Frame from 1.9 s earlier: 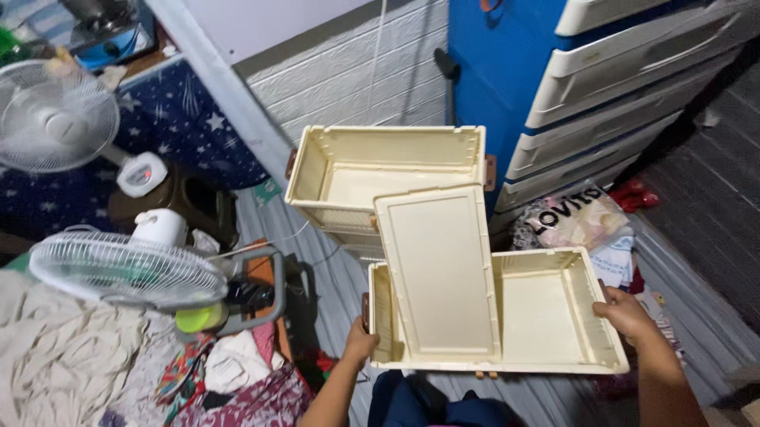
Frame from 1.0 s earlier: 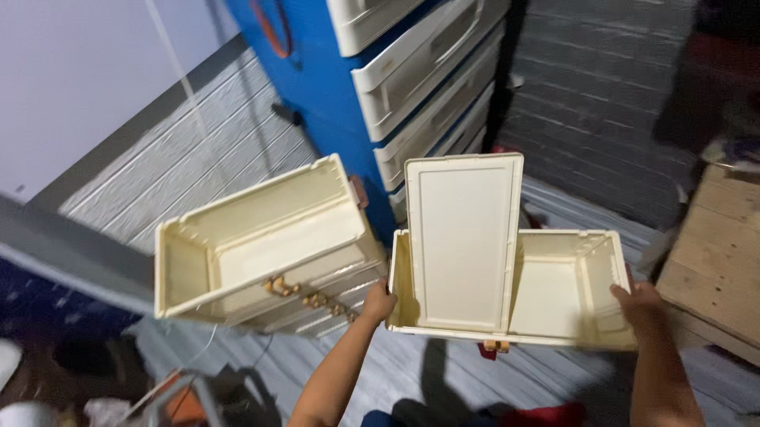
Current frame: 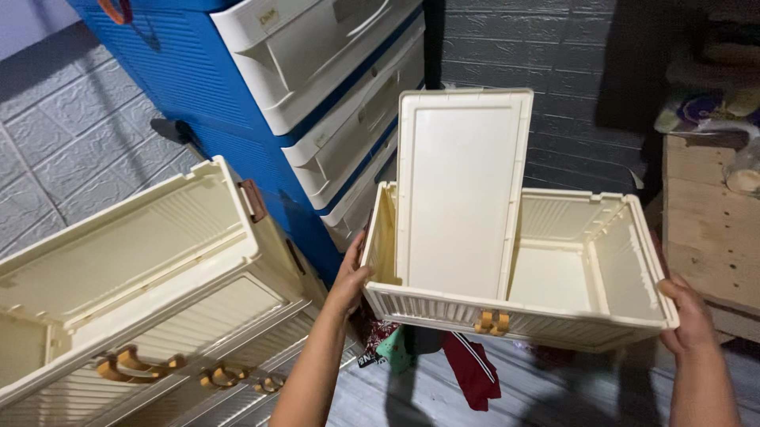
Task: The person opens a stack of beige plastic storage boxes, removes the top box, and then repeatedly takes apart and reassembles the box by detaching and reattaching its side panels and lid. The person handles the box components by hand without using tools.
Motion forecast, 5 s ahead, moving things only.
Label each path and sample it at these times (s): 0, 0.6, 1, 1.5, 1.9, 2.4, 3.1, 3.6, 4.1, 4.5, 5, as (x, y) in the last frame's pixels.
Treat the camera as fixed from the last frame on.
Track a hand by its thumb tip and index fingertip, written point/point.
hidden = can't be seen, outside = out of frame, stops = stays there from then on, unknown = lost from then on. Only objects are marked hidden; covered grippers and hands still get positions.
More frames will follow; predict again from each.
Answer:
beige plastic storage box with loose lid: (517, 268) (588, 263) (678, 274) (756, 275) outside outside outside outside outside outside hidden
left hand: (371, 269)/(365, 233) (406, 245)/(393, 203) (484, 231)/(468, 193) (548, 216)/(529, 179) (581, 206)/(554, 180) (618, 188)/(586, 166) (573, 190)/(553, 156) (578, 186)/(551, 160) (571, 220)/(541, 192) (403, 291)/(377, 254) (160, 335)/(125, 313)
right hand: (660, 283)/(646, 266) outside outside outside outside outside (750, 247)/outside (749, 257)/outside (677, 263)/(716, 240) (437, 285)/(438, 260) (193, 327)/(184, 303)

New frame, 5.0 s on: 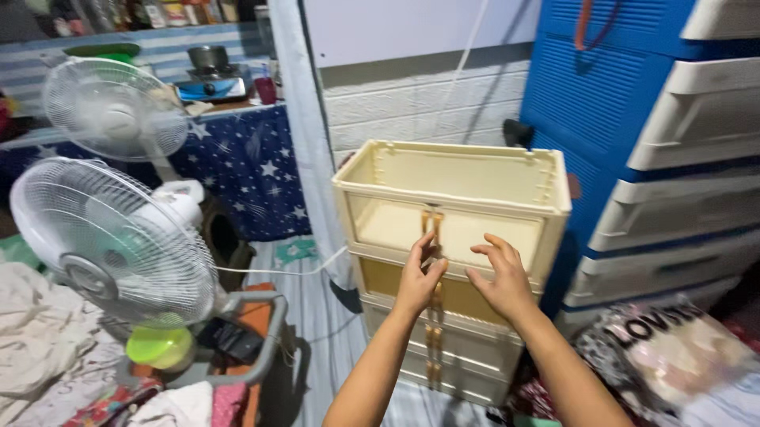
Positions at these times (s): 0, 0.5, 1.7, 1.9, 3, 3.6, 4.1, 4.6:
beige plastic storage box: (449, 204) (451, 207) (468, 228) (467, 239) (496, 226) (451, 233) (456, 223) (455, 237)
left hand: (445, 261)/(431, 233) (426, 248)/(412, 222) (348, 264)/(359, 261) (360, 274)/(367, 267) (386, 267)/(384, 267) (342, 246)/(340, 221) (447, 249)/(437, 226) (558, 246)/(548, 240)
right hand: (469, 271)/(475, 250) (460, 221)/(470, 202) (386, 240)/(391, 225) (328, 257)/(345, 236) (384, 242)/(399, 235) (353, 255)/(366, 250) (472, 236)/(478, 228) (593, 244)/(605, 229)

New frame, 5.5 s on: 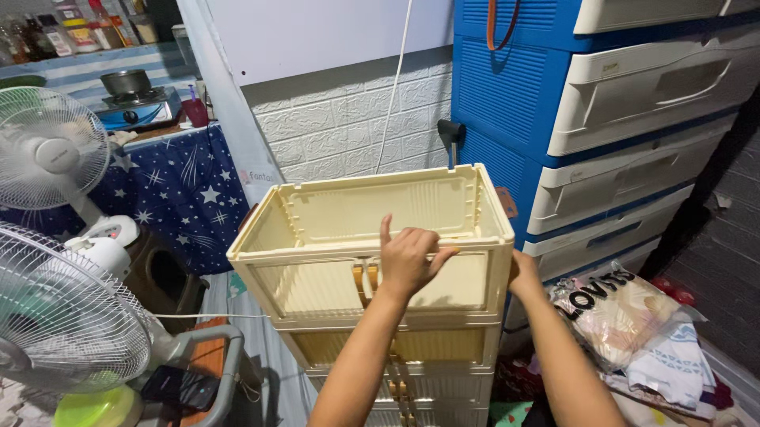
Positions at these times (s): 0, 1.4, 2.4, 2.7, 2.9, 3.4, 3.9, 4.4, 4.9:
beige plastic storage box: (378, 240) (336, 294) (331, 284) (319, 296) (319, 296) (321, 287) (391, 292) (407, 304) (535, 315)
left hand: (457, 249)/(435, 247) (434, 387)/(450, 369) outside/(456, 395) (396, 402)/(382, 379) (362, 363)/(323, 332) (337, 352)/(323, 326) (277, 327)/(288, 317) (279, 307)/(298, 298) (344, 286)/(356, 278)
right hand: (496, 263)/(496, 254) (462, 370)/(456, 348) (450, 378)/(444, 367) (436, 376)/(447, 323) (411, 391)/(405, 335) (409, 322)/(421, 311) (497, 324)/(513, 314) (580, 340)/(586, 312) outside/(724, 387)

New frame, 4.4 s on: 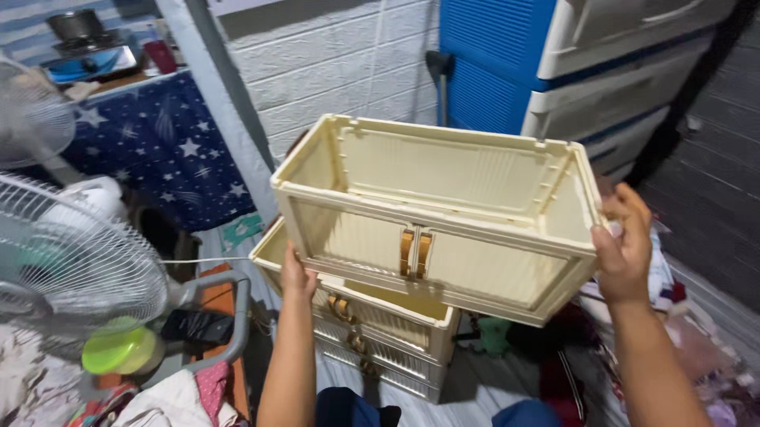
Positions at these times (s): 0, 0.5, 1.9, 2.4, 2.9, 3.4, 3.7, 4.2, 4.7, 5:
beige plastic storage box: (437, 213) (555, 209) (676, 387) (658, 386) (686, 399) (683, 404) (674, 400) (597, 359) stops
beige plastic storage box: (356, 297) (356, 297) (356, 297) (356, 297) (356, 297) (356, 297) (356, 297) (356, 297) (367, 249) (371, 243)
left hand: (290, 242)/(306, 233) (360, 211)/(371, 203) (595, 352)/(585, 351) (598, 368)/(579, 360) (600, 367)/(579, 357) (612, 375)/(590, 362) (606, 355)/(586, 334) (467, 291)/(456, 252) (441, 317)/(428, 287) (463, 289)/(454, 262)
right hand: (597, 231)/(600, 207) (717, 315)/(702, 265) outside outside outside outside outside (470, 276)/(471, 255) (469, 267)/(473, 249) (465, 280)/(464, 268)

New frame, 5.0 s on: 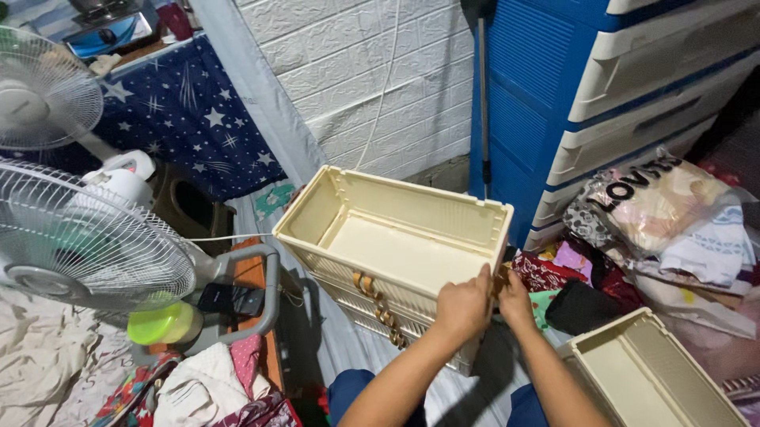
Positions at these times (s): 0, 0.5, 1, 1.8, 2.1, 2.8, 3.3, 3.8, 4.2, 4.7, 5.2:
beige plastic storage box: (394, 240) (390, 233) (394, 236) (410, 239) (436, 225) (453, 224) (480, 216) (487, 215) (492, 212) (476, 218) (463, 221)
left hand: (494, 294)/(486, 264) (483, 274)/(487, 244) (486, 282)/(481, 253) (336, 268)/(312, 246) (308, 252)/(285, 239) (335, 263)/(334, 255) (362, 267)/(360, 258) (362, 264)/(364, 263) (360, 267)/(353, 260) (338, 244)/(333, 226) (350, 260)/(326, 224)
right hand: (497, 278)/(497, 264) (500, 286)/(497, 279) (505, 250)/(515, 228) (391, 279)/(379, 259) (433, 264)/(433, 251) (329, 271)/(338, 260) (360, 273)/(368, 260) (371, 271)/(379, 256) (378, 264)/(385, 256) (366, 276)/(369, 257) (482, 260)/(482, 240)

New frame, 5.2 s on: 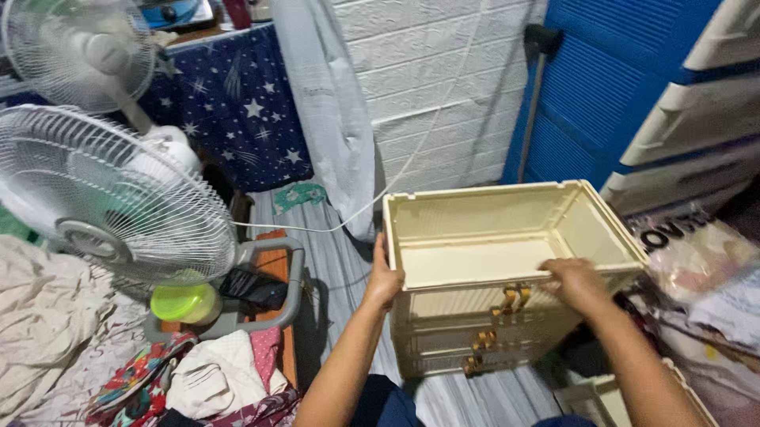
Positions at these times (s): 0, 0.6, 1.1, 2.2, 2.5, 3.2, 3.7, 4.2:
beige plastic storage box: (508, 247) (596, 264) (749, 399) outside outside outside stops
beige plastic storage box: (493, 332) (493, 332) (493, 332) (493, 332) (493, 332) (493, 332) (488, 285) (474, 281)
left hand: (404, 269)/(382, 231) (486, 288)/(462, 233) (653, 414)/(658, 363) outside outside (430, 326)/(415, 302) (398, 307)/(383, 284) (383, 280)/(377, 262)
right hand: (538, 288)/(539, 269) (668, 314)/(670, 300) outside outside outside (496, 330)/(488, 314) (518, 307)/(522, 288) (557, 310)/(560, 306)

